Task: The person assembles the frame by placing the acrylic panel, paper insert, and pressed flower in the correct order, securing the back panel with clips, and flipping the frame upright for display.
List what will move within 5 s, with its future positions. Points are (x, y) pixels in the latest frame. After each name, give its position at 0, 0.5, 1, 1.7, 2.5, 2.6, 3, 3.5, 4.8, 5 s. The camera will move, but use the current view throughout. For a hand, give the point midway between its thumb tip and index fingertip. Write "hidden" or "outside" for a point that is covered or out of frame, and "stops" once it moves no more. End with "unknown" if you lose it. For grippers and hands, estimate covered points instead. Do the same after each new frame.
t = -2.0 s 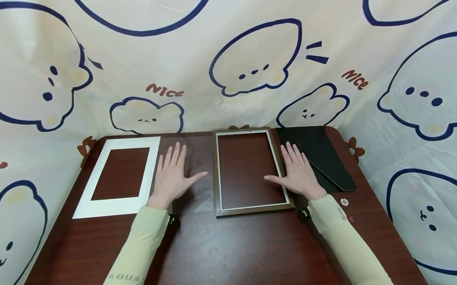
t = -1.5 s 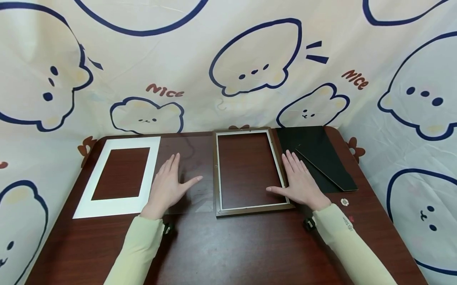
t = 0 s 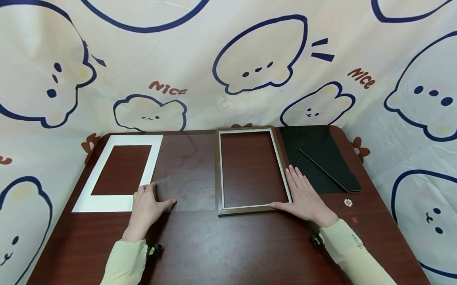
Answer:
left hand: (159, 192) (158, 193) (159, 197) (154, 203) (155, 202) (157, 200) (158, 193) (158, 189) (150, 182) (156, 181)

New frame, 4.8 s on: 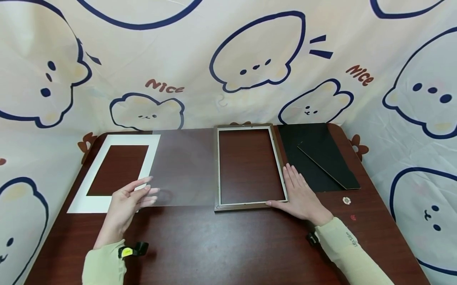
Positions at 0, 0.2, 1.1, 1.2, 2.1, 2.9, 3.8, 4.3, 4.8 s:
clear acrylic panel: (184, 167) (190, 166) (213, 165) (214, 165) (232, 163) (239, 162) (247, 164) stops
left hand: (148, 182) (154, 180) (177, 179) (179, 179) (198, 179) (206, 178) (215, 181) (215, 178) (213, 178)

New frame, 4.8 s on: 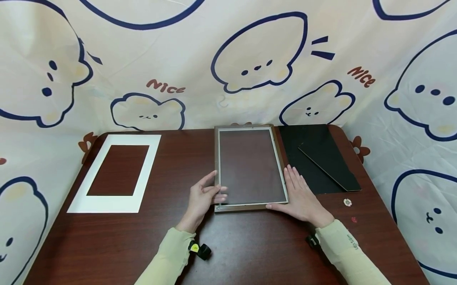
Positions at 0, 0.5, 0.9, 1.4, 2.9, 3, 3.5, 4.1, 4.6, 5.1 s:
left hand: (213, 179) (216, 178) (219, 178) (216, 177) (212, 182) (211, 183) (193, 180) (176, 176) (150, 175) (119, 178)

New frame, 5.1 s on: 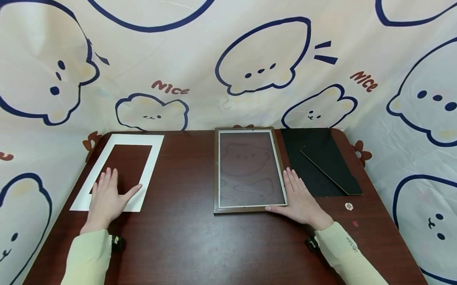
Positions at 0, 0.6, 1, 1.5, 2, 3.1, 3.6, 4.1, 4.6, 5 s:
white paper mat insert: (121, 169) (124, 169) (131, 168) (132, 169) (135, 170) (152, 172) (155, 170) (158, 169) (167, 162) (181, 161)
left hand: (122, 177) (109, 186) (117, 189) (102, 191) (105, 193) (112, 188) (117, 188) (121, 189) (129, 183) (143, 182)

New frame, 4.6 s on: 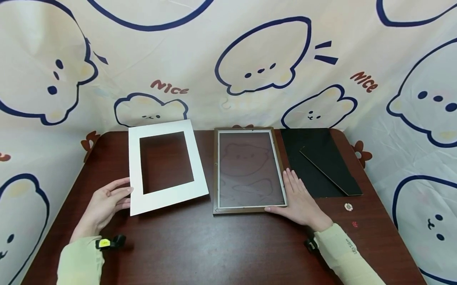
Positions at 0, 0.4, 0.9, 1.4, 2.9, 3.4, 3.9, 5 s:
white paper mat insert: (166, 162) (180, 161) (200, 164) (217, 163) (240, 165) (245, 164) (249, 164) (249, 166)
left hand: (128, 184) (142, 182) (162, 182) (180, 180) (206, 179) (211, 178) (216, 178) (215, 176)

